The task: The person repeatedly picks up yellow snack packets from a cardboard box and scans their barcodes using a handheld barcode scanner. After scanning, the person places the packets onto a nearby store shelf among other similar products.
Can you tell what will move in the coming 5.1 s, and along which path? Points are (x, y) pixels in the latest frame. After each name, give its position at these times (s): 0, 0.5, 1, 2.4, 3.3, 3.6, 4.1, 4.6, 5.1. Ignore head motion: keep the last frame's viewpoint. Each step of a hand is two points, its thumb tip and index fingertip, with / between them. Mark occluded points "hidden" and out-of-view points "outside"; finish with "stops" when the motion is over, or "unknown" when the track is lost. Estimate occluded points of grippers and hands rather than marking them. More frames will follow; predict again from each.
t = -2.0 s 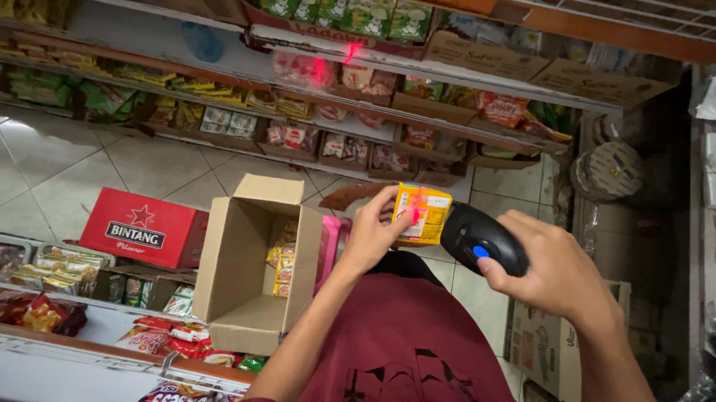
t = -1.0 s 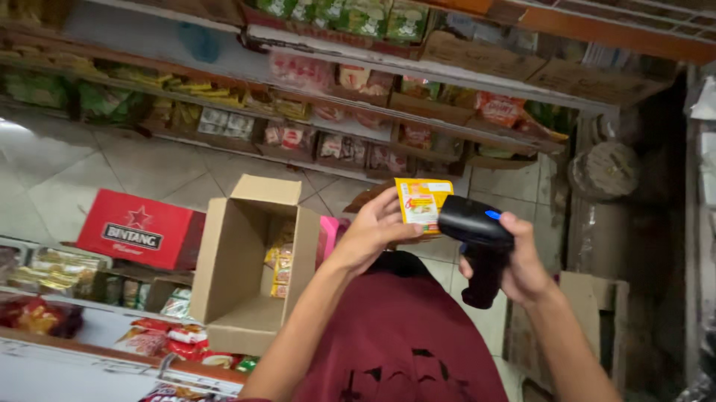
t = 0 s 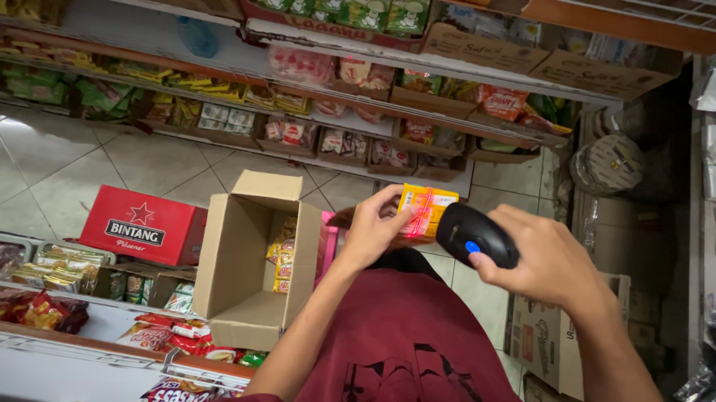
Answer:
black handheld barcode scanner: (475, 237) (479, 231) (497, 220) (474, 240) (472, 219) (487, 228) (482, 251) (472, 235) (482, 217)
left hand: (416, 211)/(416, 194) (414, 208)/(415, 189) (425, 225)/(430, 208) (416, 213)/(417, 199) (421, 216)/(420, 214) (424, 221)/(422, 215) (417, 218)/(416, 207) (405, 199)/(415, 188) (508, 305)/(518, 284)
right hand: (470, 261)/(492, 235) (486, 246)/(481, 227) (534, 197)/(478, 207) (480, 262)/(490, 236) (500, 198)/(463, 212) (498, 233)/(498, 231) (483, 276)/(495, 244) (493, 215)/(466, 227) (512, 187)/(466, 210)

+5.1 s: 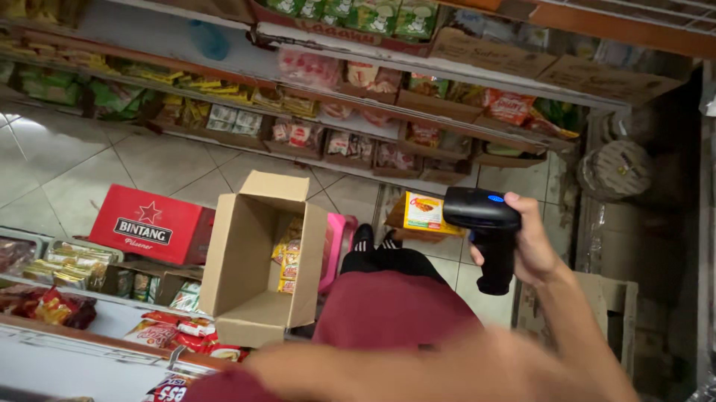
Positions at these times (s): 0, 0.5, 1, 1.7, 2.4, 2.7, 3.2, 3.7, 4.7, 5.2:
black handheld barcode scanner: (484, 223) (482, 223) (476, 224) (477, 216) (511, 204) (524, 213) (491, 243) (484, 234) (494, 254) (494, 251)
yellow Masako sachet strip: (427, 216) (427, 219) (423, 215) (422, 215) (441, 230) (441, 218) (436, 218) (432, 220) (440, 231) (439, 224)
left hand: (509, 306)/(520, 285) (581, 340)/(586, 315) (640, 359)/(639, 332) (598, 324)/(587, 296) (443, 219)/(439, 200) (434, 218)/(433, 194) (432, 218)/(428, 193) (433, 225)/(427, 192) (435, 230)/(436, 214) (432, 240)/(435, 210)
right hand: (514, 193)/(468, 216) (510, 193)/(467, 218) (503, 196)/(463, 222) (512, 195)/(466, 219) (554, 169)/(488, 181) (558, 195)/(513, 209) (493, 267)/(509, 240) (512, 214)/(471, 232) (494, 275)/(509, 255) (516, 229)/(478, 241)

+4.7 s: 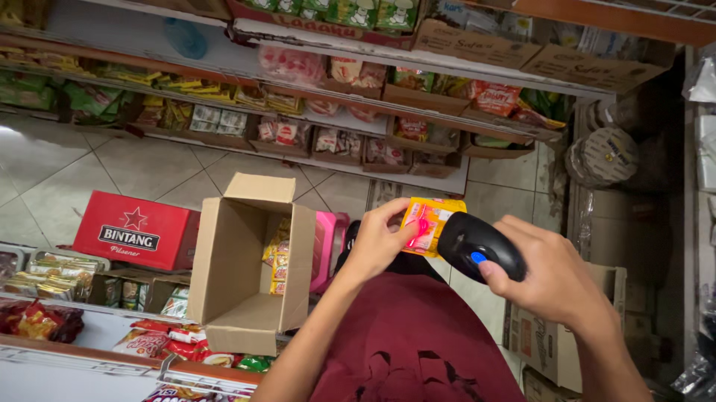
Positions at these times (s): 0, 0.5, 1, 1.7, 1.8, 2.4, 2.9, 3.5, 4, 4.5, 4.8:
black handheld barcode scanner: (480, 247) (481, 244) (437, 205) (649, 143) (616, 156) (515, 183) (493, 113) (499, 85) (496, 140) (505, 142) (491, 140)
yellow Masako sachet strip: (427, 226) (426, 219) (383, 202) (500, 175) (483, 187) (442, 161) (430, 142) (419, 139) (438, 72) (444, 137) (433, 142)
left hand: (422, 225)/(423, 209) (420, 235)/(422, 205) (351, 153)/(363, 175) (400, 228)/(397, 228) (398, 216)/(396, 215) (449, 139)/(447, 140) (428, 125)/(424, 120) (428, 138)/(384, 77) (442, 78)/(441, 48) (399, 143)/(406, 126) (426, 173)/(424, 145)
right hand: (480, 267)/(495, 247) (501, 222)/(465, 234) (466, 164)/(407, 187) (708, 131)/(652, 118) (660, 147)/(613, 139) (550, 162)/(497, 159) (461, 134)/(465, 115) (460, 116)/(466, 102) (467, 139)/(472, 117) (475, 148)/(466, 142) (457, 140)/(458, 131)

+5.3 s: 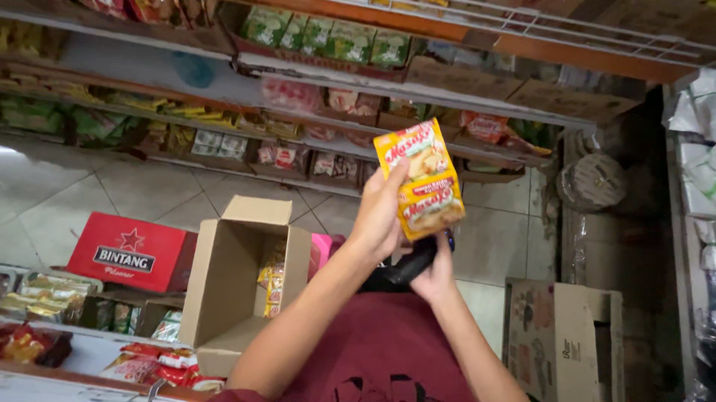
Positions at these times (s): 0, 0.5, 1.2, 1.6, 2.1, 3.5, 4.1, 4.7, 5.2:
black handheld barcode scanner: (416, 260) (456, 222) (451, 228) (434, 257) (446, 238) outside outside outside (353, 74)
yellow Masako sachet strip: (420, 181) (412, 226) (403, 239) (402, 250) (396, 273) outside outside outside hidden
left hand: (402, 163)/(414, 156) (405, 212)/(383, 184) (399, 225)/(388, 179) (396, 220)/(385, 187) (384, 240)/(390, 226) outside outside outside (300, 68)/(291, 46)
right hand: (437, 225)/(421, 217) (435, 230)/(415, 214) (422, 236)/(409, 219) (418, 239)/(407, 223) (431, 242)/(414, 235) outside outside outside (344, 94)/(346, 85)

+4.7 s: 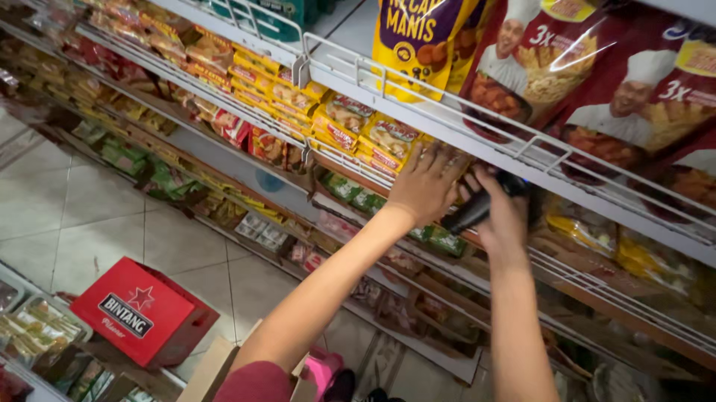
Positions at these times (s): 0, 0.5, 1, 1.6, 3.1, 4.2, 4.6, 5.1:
black handheld barcode scanner: (492, 192) (408, 298) (292, 388) (296, 368) (292, 360) (253, 320) (295, 275) (530, 188)
yellow Masako sachet strip: outside outside outside (275, 389) (216, 399) (158, 379) (157, 378) (345, 329)
left hand: (456, 187)/(464, 153) (359, 267)/(361, 246) (268, 389)/(270, 381) (294, 397)/(276, 385) (251, 384)/(256, 371) (246, 373)/(245, 372) (223, 385)/(233, 364) outside
right hand: (479, 176)/(489, 166) (390, 313)/(395, 300) (291, 388)/(294, 374) (296, 370)/(298, 358) (294, 348)/(293, 369) (241, 354)/(245, 332) (297, 312)/(288, 282) (508, 246)/(497, 225)

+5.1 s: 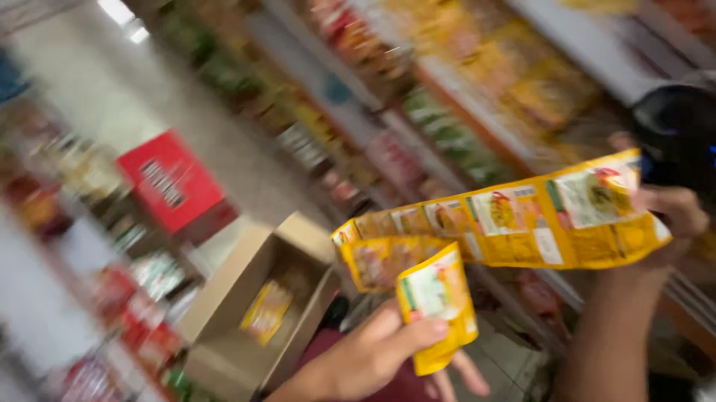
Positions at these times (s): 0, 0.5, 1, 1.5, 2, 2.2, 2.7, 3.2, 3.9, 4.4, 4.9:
black handheld barcode scanner: (677, 134) (665, 253) (691, 322) outside outside (710, 345) (697, 343) (691, 338) (628, 393) outside (621, 398)
yellow Masako sachet strip: (481, 229) (535, 275) (559, 325) (659, 319) (627, 337) (608, 338) (600, 331) (592, 339) (587, 334) (572, 344) (570, 341)
left hand: (435, 323)/(462, 310) (441, 270)/(441, 267) (485, 258)/(479, 246) (659, 324)/(647, 307) (663, 335)/(651, 314) (648, 336)/(641, 314) (625, 314)/(620, 309) (618, 311)/(607, 311) (572, 329)/(585, 293) (558, 340)/(570, 309) (548, 379)/(565, 292)
right hand: (625, 191)/(616, 169) (625, 277)/(630, 243) (636, 338)/(641, 301) outside/(712, 282) (664, 351)/(696, 310) (645, 349)/(682, 308) (641, 346)/(664, 307) (634, 335)/(659, 313) outside/(632, 397) outside (680, 398)/(610, 357)

